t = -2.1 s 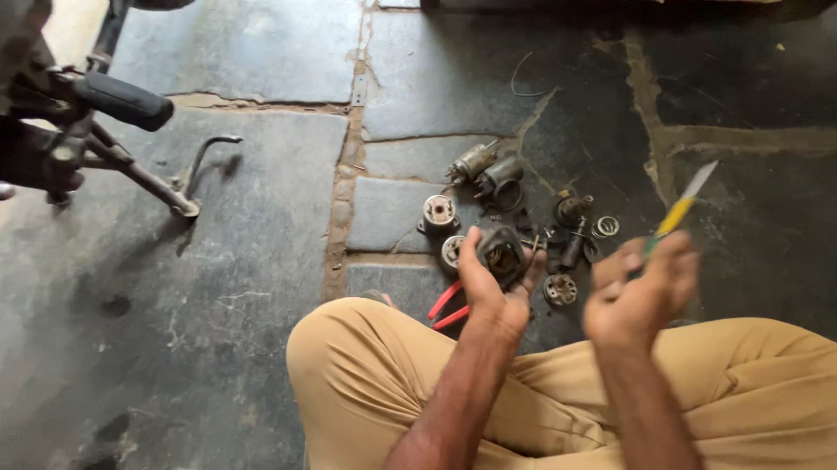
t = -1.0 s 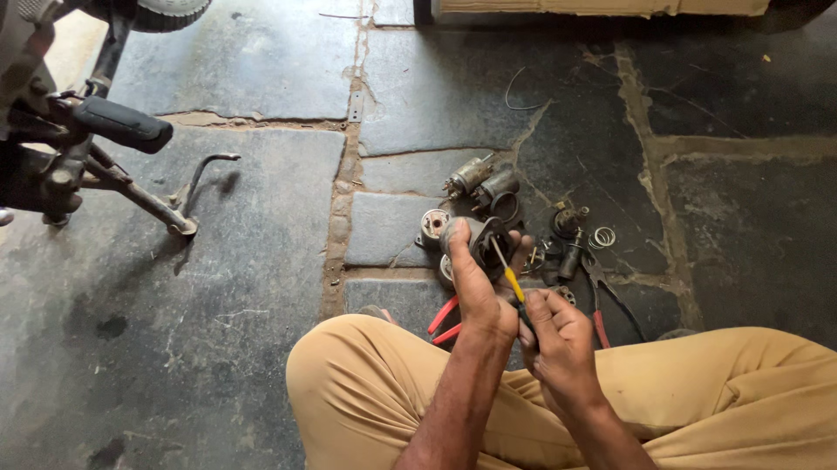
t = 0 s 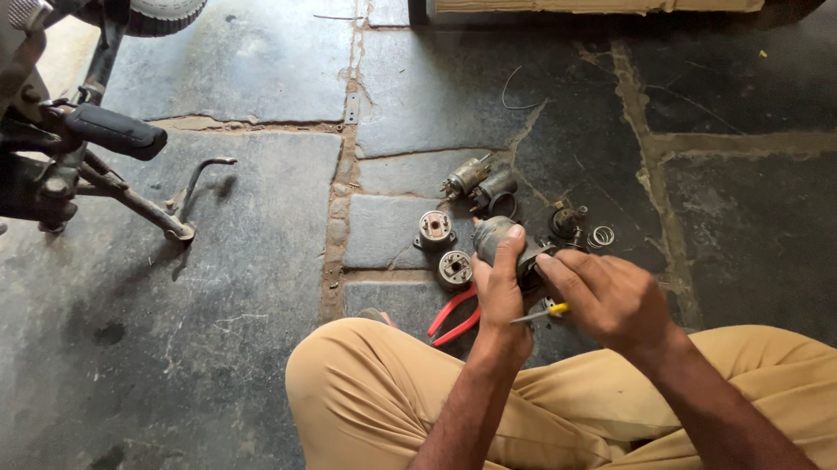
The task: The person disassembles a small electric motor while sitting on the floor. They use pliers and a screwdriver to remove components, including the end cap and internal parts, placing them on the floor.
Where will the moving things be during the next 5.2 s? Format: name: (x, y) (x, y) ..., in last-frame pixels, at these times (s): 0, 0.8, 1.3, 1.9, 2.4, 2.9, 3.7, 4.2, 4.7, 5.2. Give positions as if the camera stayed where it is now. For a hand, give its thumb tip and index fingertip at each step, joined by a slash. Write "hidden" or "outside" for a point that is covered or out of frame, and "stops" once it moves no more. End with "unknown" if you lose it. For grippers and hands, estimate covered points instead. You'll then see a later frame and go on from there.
grey cylindrical metal motor housing: (507, 248) (468, 246) (487, 246) (498, 248) (503, 246) (483, 261) (493, 260) (524, 277) (513, 261) (518, 259)
green and yellow screwdriver: (560, 309) (608, 269) (544, 287) (573, 304) (575, 293) (523, 292) (516, 294) (784, 157) (557, 271) (556, 286)
left hand: (512, 232)/(510, 233) (451, 222)/(476, 223) (475, 229)/(468, 223) (513, 219)/(476, 214) (484, 226)/(499, 226) (458, 221)/(474, 228) (461, 235)/(499, 243) (480, 245)/(484, 249) (491, 236)/(493, 243) (507, 235)/(504, 244)
right hand: (562, 278)/(552, 255) (584, 264)/(592, 280) (505, 283)/(511, 283) (536, 295)/(531, 300) (561, 302)/(552, 275) (535, 332)/(531, 288) (522, 311)/(521, 280) (673, 190)/(691, 163) (543, 278)/(544, 248) (552, 279)/(564, 255)

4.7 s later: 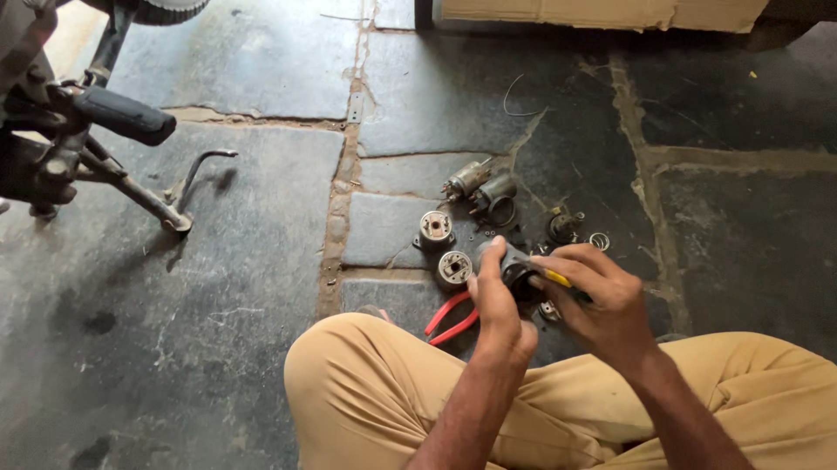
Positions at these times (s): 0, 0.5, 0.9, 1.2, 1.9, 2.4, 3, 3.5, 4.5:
grey cylindrical metal motor housing: (514, 268) (520, 266) (471, 261) (479, 256) (474, 251) (537, 283) (501, 271) (447, 238) (454, 231)
green and yellow screwdriver: (558, 278) (557, 292) (679, 235) (611, 261) (519, 293) (608, 199) (658, 245) (632, 230) (605, 303)
thin black rubber ring: hidden hidden hidden hidden hidden (612, 113) (610, 186) (609, 217) (580, 270)
left hand: (493, 243)/(494, 250) (509, 242)/(505, 251) (442, 235)/(459, 237) (444, 231)/(474, 232) (467, 225)/(468, 233) (506, 253)/(536, 264) (470, 237)/(502, 247) (447, 208)/(454, 212) (426, 210)/(466, 218)
right hand: (545, 284)/(547, 255) (552, 286)/(565, 263) (653, 247)/(665, 256) (602, 275)/(614, 269) (524, 312)/(521, 278) (600, 226)/(598, 218) (645, 254)/(650, 253) (620, 233)/(625, 224) (602, 315)/(624, 322)

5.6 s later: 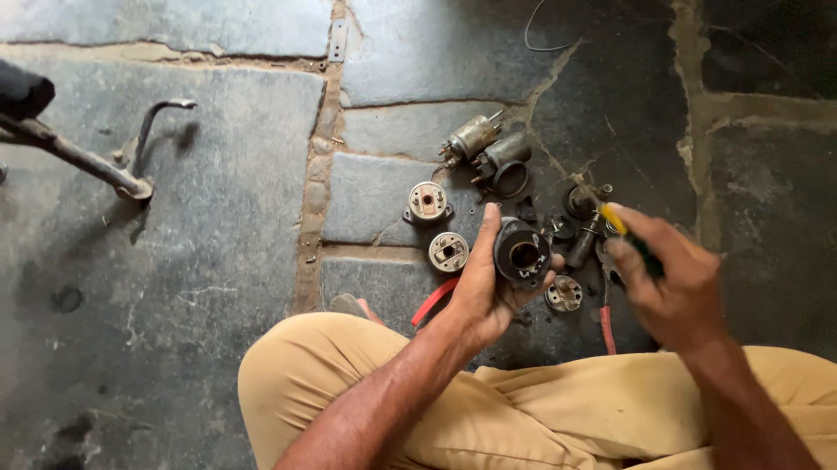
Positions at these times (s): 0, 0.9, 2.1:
grey cylindrical metal motor housing: (522, 252) (494, 219) (536, 267)
green and yellow screwdriver: (616, 223) (634, 218) (645, 257)
left hand: (487, 206)/(536, 238) (534, 231)/(486, 198) (549, 298)/(542, 245)
right hand: (609, 243)/(615, 210) (635, 237)/(647, 223) (686, 244)/(728, 221)

